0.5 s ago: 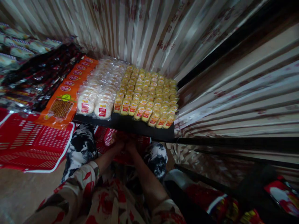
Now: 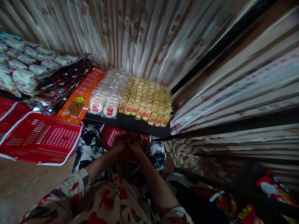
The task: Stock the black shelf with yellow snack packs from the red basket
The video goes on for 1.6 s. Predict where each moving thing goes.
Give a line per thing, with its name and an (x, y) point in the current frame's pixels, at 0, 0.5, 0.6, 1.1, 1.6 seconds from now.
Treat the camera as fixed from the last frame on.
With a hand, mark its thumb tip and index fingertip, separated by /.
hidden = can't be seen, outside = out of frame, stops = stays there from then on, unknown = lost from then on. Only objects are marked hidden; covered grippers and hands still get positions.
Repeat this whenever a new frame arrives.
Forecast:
yellow snack pack: hidden (126, 141) (126, 140) (129, 135) (142, 124)
right hand: (127, 140)/(125, 141) (126, 143)/(125, 142) (126, 144)/(125, 141) (129, 140)/(130, 134) (144, 128)/(147, 123)

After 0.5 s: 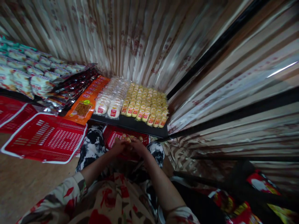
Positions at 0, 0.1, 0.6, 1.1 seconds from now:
yellow snack pack: (128, 140) (128, 140) (131, 134) (143, 124)
right hand: (128, 142)/(127, 141) (128, 142)/(127, 140) (132, 137)/(131, 133) (145, 128)/(146, 123)

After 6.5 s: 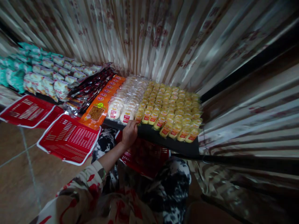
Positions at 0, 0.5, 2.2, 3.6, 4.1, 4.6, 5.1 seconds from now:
left hand: (135, 125)/(139, 123) (137, 127)/(140, 121) (134, 146)/(136, 145) (138, 149)/(139, 148) (132, 143)/(135, 149) (130, 143)/(134, 148) (136, 146)/(134, 149)

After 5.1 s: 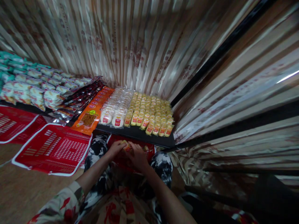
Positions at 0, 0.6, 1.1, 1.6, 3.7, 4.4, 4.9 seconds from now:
yellow snack pack: (128, 147) (135, 129) (134, 125) stops
yellow snack pack: hidden hidden hidden hidden hidden (135, 141) (139, 128)
left hand: (128, 143)/(126, 147) (132, 134)/(132, 130) (130, 133)/(135, 128) (129, 133)/(135, 130) (124, 149)/(127, 149) (132, 142)/(137, 142) (133, 134)/(137, 129)
right hand: (128, 151)/(127, 144) (136, 132)/(137, 129) (136, 127)/(137, 125) (136, 130)/(134, 127) (129, 153)/(127, 151) (138, 146)/(137, 143) (142, 130)/(143, 128)

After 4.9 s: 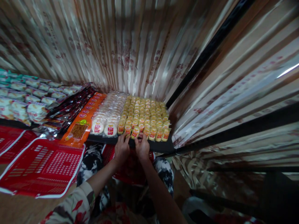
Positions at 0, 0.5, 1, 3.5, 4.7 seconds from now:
left hand: (127, 142)/(131, 137) (124, 141)/(128, 134) (124, 142)/(128, 133) (125, 157)/(127, 159) (135, 143)/(136, 136)
right hand: (136, 137)/(138, 134) (136, 136)/(137, 135) (136, 136)/(135, 134) (127, 157)/(127, 156) (141, 143)/(142, 136)

